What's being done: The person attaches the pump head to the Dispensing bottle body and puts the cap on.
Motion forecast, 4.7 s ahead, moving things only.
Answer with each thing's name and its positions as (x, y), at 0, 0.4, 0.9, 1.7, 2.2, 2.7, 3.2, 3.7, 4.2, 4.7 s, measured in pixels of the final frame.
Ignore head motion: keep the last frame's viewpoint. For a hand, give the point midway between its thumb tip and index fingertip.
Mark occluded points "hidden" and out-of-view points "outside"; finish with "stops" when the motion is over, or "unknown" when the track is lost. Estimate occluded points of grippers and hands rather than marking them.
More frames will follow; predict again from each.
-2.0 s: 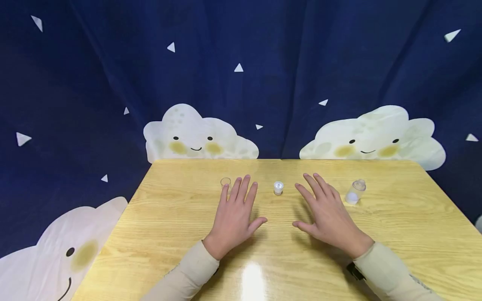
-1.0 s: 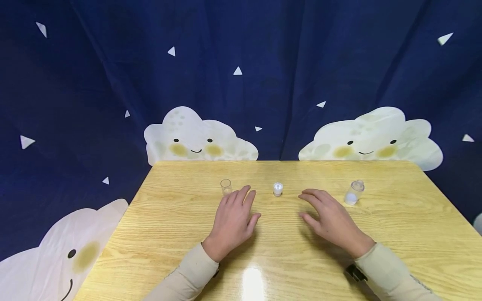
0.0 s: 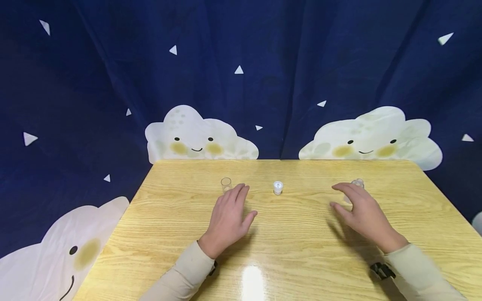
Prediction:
clear dispensing bottle body: (355, 186) (355, 186) (355, 186) (355, 186) (354, 191) (354, 191) (354, 192) (348, 191) (341, 192) (337, 193)
right hand: (335, 196) (355, 191) (366, 186) (355, 187) (356, 187) (354, 187) (353, 188) (348, 186) (340, 188) (335, 188)

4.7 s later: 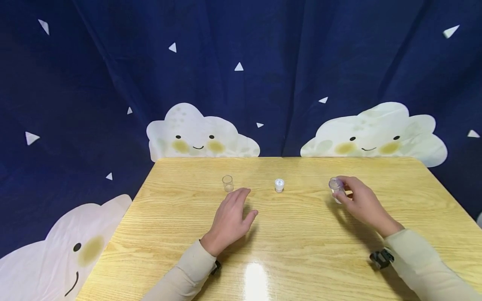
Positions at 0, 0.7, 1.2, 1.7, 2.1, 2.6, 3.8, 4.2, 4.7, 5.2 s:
clear dispensing bottle body: (337, 190) (331, 193) (325, 201) (320, 202) (319, 205) (317, 207) (311, 209) (312, 211) stops
right hand: (337, 185) (328, 190) (320, 196) (314, 199) (314, 202) (312, 204) (305, 205) (307, 207) stops

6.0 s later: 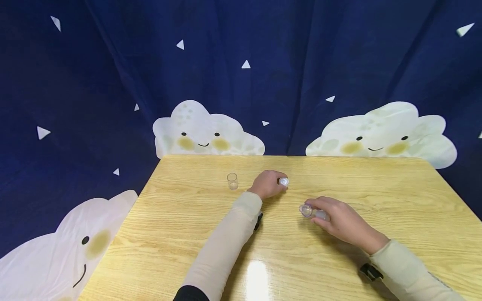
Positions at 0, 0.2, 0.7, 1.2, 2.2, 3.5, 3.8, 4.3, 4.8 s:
clear dispensing bottle body: (315, 213) (314, 213) (315, 210) (316, 211) (317, 206) (313, 203) stops
white pump head: (284, 182) (283, 181) (283, 182) (281, 178) (270, 175) (271, 186) (270, 188) (270, 189) (271, 192)
left hand: (289, 183) (289, 183) (289, 182) (284, 179) (275, 174) (276, 187) (276, 189) (276, 191) (278, 193)
right hand: (310, 211) (309, 210) (309, 207) (311, 208) (312, 204) (308, 201) stops

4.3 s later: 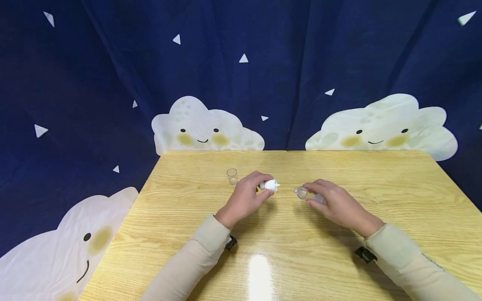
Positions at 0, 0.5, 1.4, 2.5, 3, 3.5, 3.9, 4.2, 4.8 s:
clear dispensing bottle body: (311, 196) (310, 197) (304, 198) stops
white pump head: (270, 185) (271, 188) (282, 195) stops
left hand: (276, 186) (277, 189) (288, 195) (289, 195) (288, 196) (285, 198) (289, 194) (286, 195) (287, 198)
right hand: (306, 194) (304, 195) (300, 196) (299, 197) stops

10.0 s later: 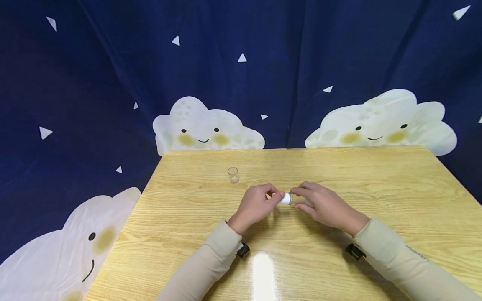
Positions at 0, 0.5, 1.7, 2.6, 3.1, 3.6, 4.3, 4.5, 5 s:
white pump head: (285, 198) (282, 197) (284, 198) (282, 197) (280, 196) (280, 195) (280, 193) (279, 192) (283, 188)
left hand: (284, 195) (284, 194) (285, 192) (286, 197) (285, 195) (284, 195) (273, 185) (271, 186) (268, 188)

